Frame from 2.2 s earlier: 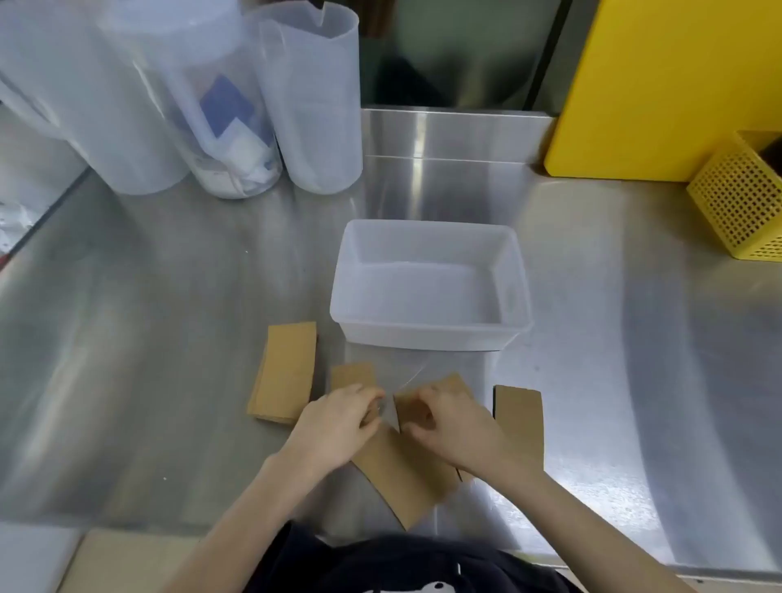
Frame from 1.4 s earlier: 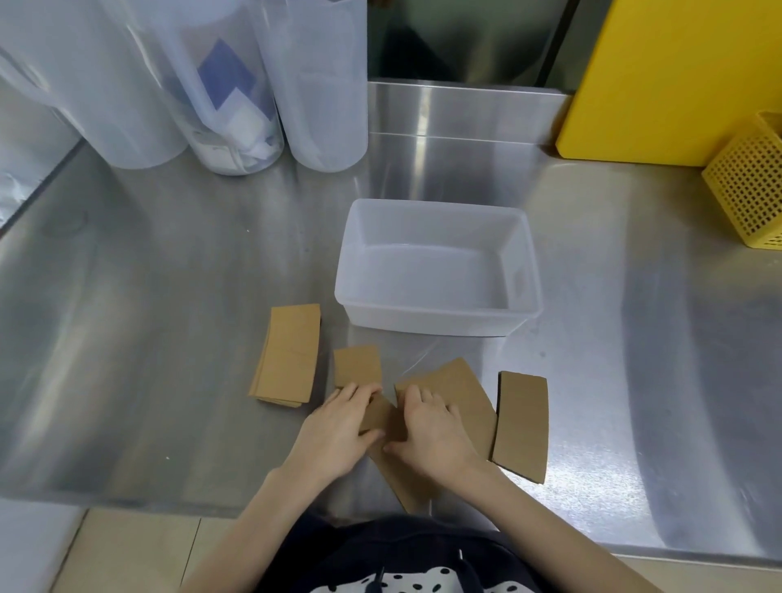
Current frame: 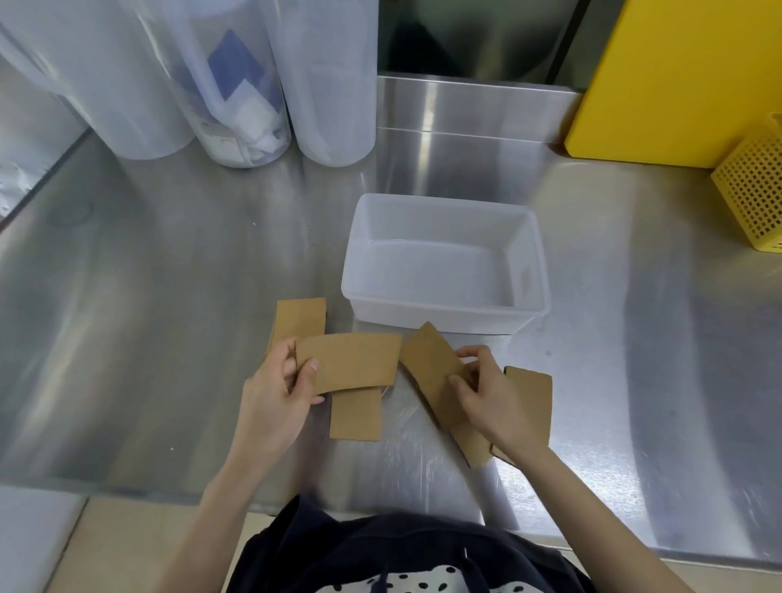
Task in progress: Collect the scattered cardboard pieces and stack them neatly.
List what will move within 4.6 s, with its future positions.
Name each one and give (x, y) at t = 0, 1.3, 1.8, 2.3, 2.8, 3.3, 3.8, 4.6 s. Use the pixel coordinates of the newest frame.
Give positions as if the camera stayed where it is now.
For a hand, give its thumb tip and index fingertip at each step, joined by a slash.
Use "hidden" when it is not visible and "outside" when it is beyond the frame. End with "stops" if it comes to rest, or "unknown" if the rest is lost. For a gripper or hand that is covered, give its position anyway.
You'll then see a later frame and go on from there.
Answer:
brown cardboard sleeve: (349, 362) (368, 357) (368, 357) (383, 368) (405, 374) (409, 378) (401, 377) (389, 368)
brown cardboard sleeve: (437, 373) (366, 364) (365, 364) hidden hidden hidden hidden hidden
brown cardboard sleeve: (470, 434) (457, 403) (441, 373) (395, 371) (411, 382) (415, 384) (407, 384) hidden
brown cardboard sleeve: (527, 413) (527, 413) (527, 413) (527, 413) (524, 409) (525, 409) (513, 395) (421, 378)
left hand: (310, 358)/(309, 346) (335, 355)/(335, 343) (338, 354)/(335, 342) (375, 365)/(374, 345) (375, 369)/(373, 352) (377, 370)/(378, 353) (369, 369)/(373, 355) (374, 356)/(373, 340)
right hand: (453, 372)/(451, 354) (437, 413)/(467, 379) (424, 395)/(446, 344) (388, 397)/(394, 336) (505, 386)/(525, 351) (508, 412)/(550, 371) (517, 373)/(522, 331) (401, 357)/(399, 326)

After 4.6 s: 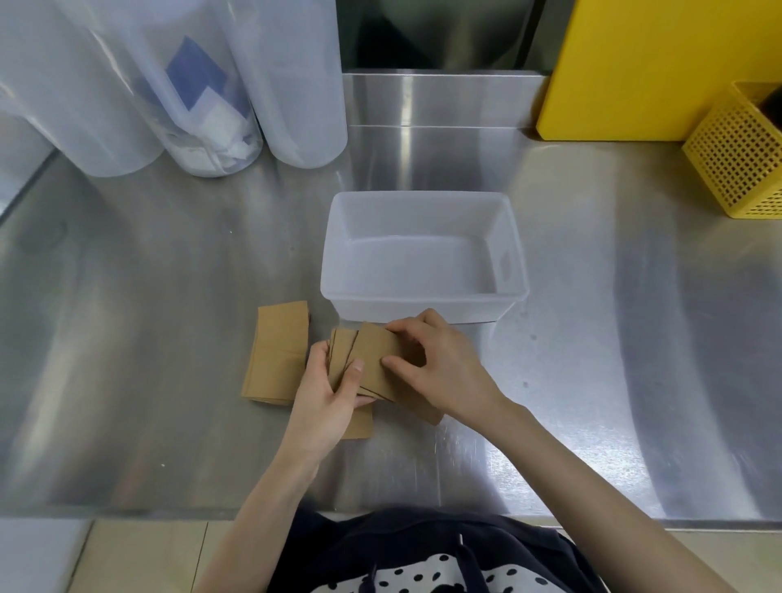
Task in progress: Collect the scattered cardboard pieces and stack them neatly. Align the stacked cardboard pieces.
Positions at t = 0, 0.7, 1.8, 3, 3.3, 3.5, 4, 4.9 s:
brown cardboard sleeve: (370, 364) (262, 352) (290, 344) (406, 361) (417, 383) (417, 386) (414, 381) (337, 342)
brown cardboard sleeve: (395, 372) (263, 349) (295, 344) hidden hidden hidden hidden hidden
brown cardboard sleeve: (358, 419) (329, 391) (395, 365) (405, 367) hidden hidden hidden hidden
left hand: (356, 354)/(353, 338) (221, 349)/(213, 340) (252, 343)/(248, 329) (375, 370)/(372, 344) (387, 403)/(386, 365) (387, 406)/(379, 361) (383, 389)/(380, 366) (306, 337)/(306, 311)
right hand: (382, 352)/(379, 322) (325, 400)/(372, 365) (449, 352)/(422, 340) (429, 369)/(435, 337) (432, 399)/(441, 353) (442, 399)/(454, 343) (443, 390)/(433, 363) (368, 338)/(367, 323)

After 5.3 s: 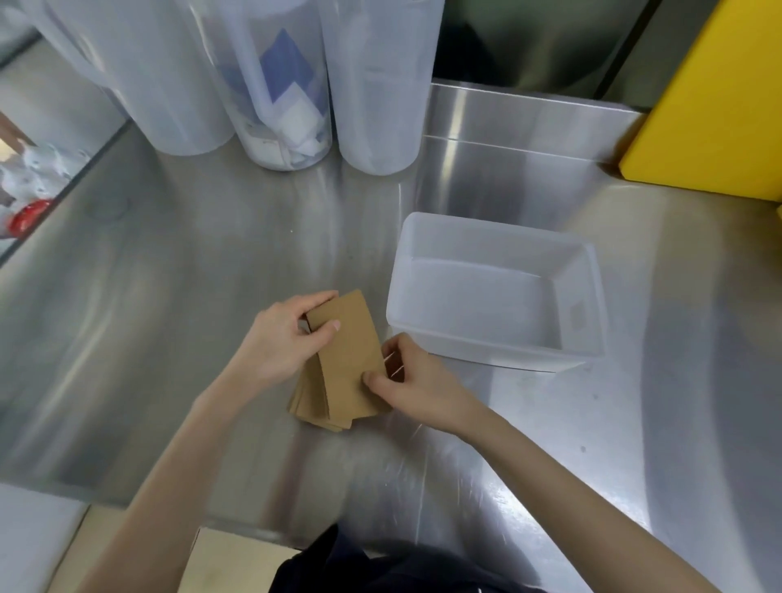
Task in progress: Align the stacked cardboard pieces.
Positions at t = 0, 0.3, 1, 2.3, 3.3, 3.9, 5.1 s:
brown cardboard sleeve: (349, 356) (338, 362) (335, 366) (440, 419) (467, 408) (453, 416) (441, 418)
stack of brown cardboard sleeves: (324, 385) (324, 385) (321, 384) (447, 385) (470, 390) (463, 396) (446, 398)
left hand: (338, 321)/(340, 287) (338, 331)/(325, 282) (330, 346)/(314, 336) (441, 432)/(423, 356) (473, 437)/(469, 371) (446, 438)/(419, 374) (430, 447)/(384, 366)
right hand: (360, 371)/(374, 361) (342, 374)/(363, 367) (339, 353)/(339, 358) (447, 437)/(458, 369) (458, 449)/(489, 363) (477, 440)/(480, 354) (468, 445)/(490, 371)

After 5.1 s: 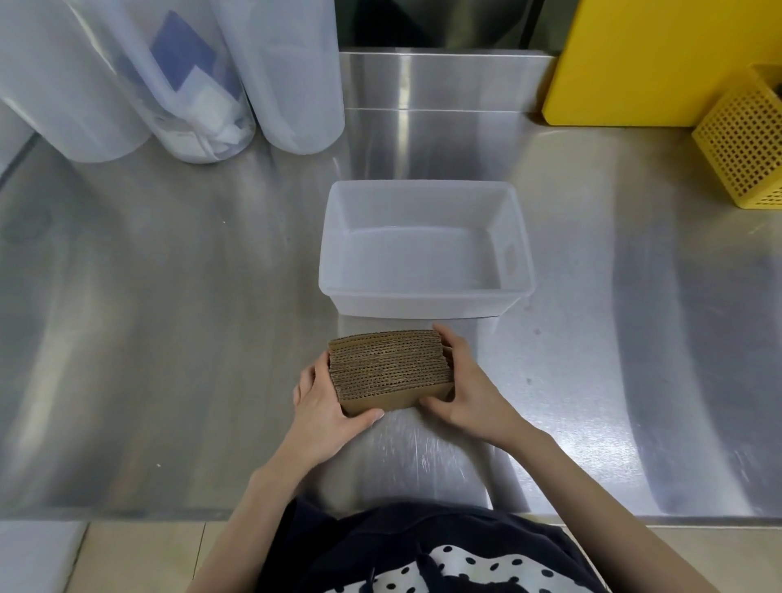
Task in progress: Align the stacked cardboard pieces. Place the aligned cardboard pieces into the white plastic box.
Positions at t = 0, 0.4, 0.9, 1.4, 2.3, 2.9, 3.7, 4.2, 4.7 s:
brown cardboard sleeve: (391, 377) (391, 380) (393, 373) (394, 375) (396, 352) (398, 253) (377, 248) (370, 252) (375, 255)
stack of brown cardboard sleeves: (389, 355) (388, 362) (390, 355) (392, 358) (396, 331) (402, 240) (375, 252) (368, 256) (371, 259)
left hand: (383, 405)/(330, 338) (368, 409)/(338, 342) (376, 400)/(336, 338) (366, 397)/(348, 335) (358, 368)/(352, 304) (364, 232)/(365, 195) (371, 211)/(369, 204) (364, 213)/(368, 204) (326, 219)/(322, 206)
right hand: (419, 397)/(432, 324) (421, 402)/(425, 332) (418, 396)/(432, 323) (430, 394)/(430, 325) (428, 377)/(433, 315) (422, 283)/(432, 215) (372, 275)/(391, 281) (364, 270)/(386, 282) (377, 233)/(392, 255)

